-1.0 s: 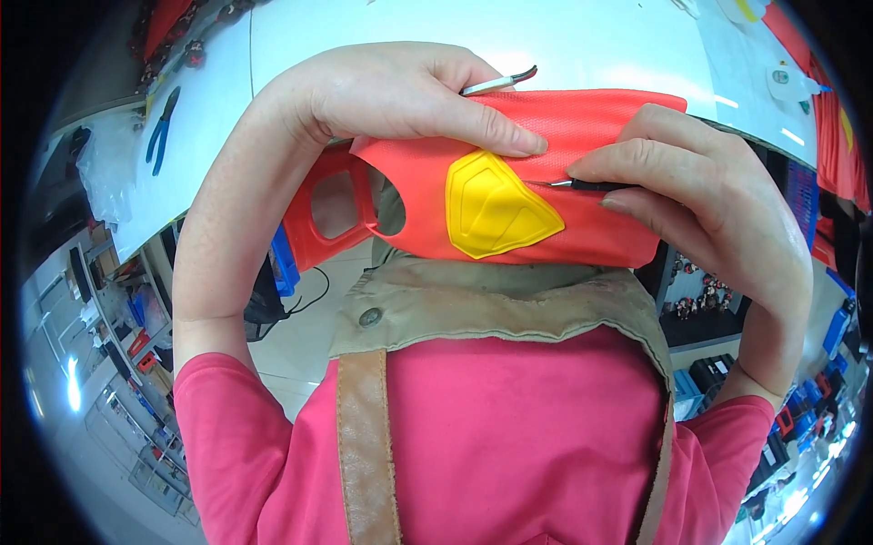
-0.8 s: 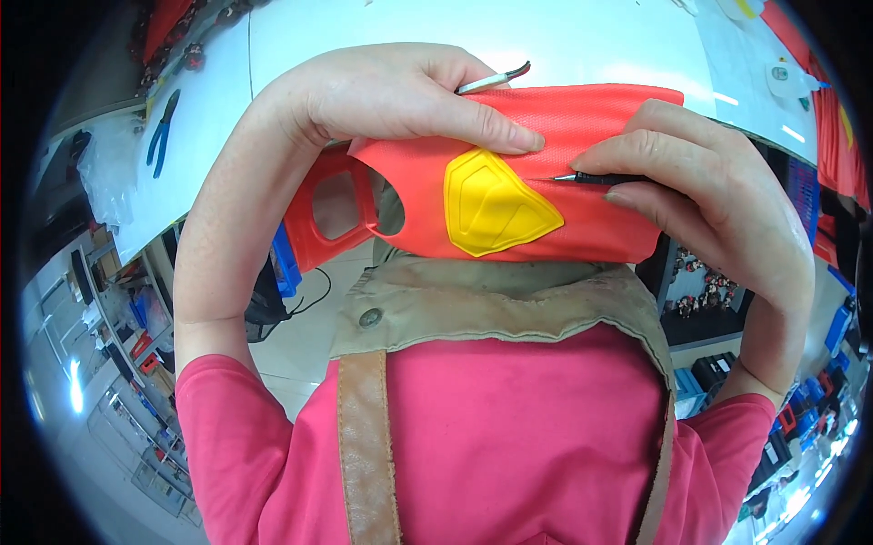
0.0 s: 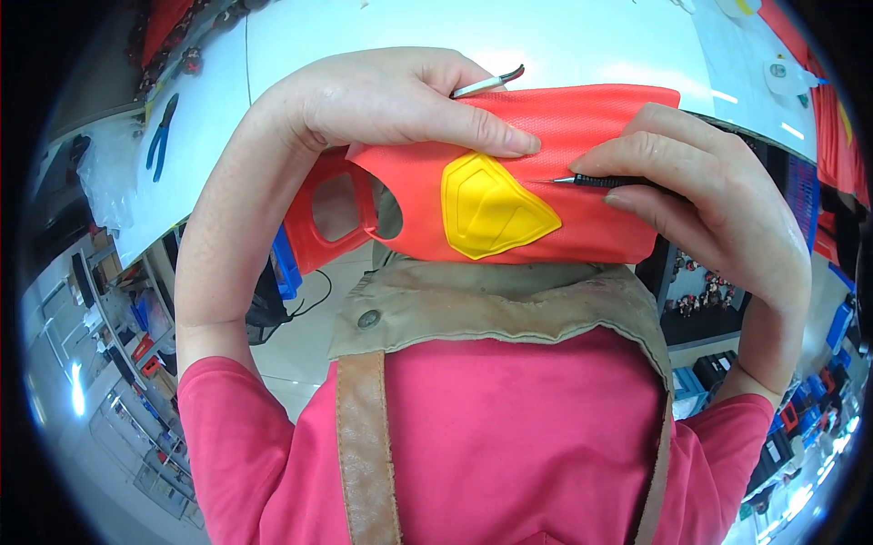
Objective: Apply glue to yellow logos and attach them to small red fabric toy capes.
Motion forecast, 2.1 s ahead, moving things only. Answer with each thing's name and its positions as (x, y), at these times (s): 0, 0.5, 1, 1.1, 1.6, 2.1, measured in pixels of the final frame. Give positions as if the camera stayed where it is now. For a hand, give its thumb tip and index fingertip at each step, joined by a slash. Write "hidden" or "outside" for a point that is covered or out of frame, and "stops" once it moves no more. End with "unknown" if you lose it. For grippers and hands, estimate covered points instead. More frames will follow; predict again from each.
black utility knife: (611, 183) (600, 197) (595, 189) stops
left hand: (549, 156)/(523, 153) (538, 151)/(515, 155) (526, 153)/(505, 152) stops

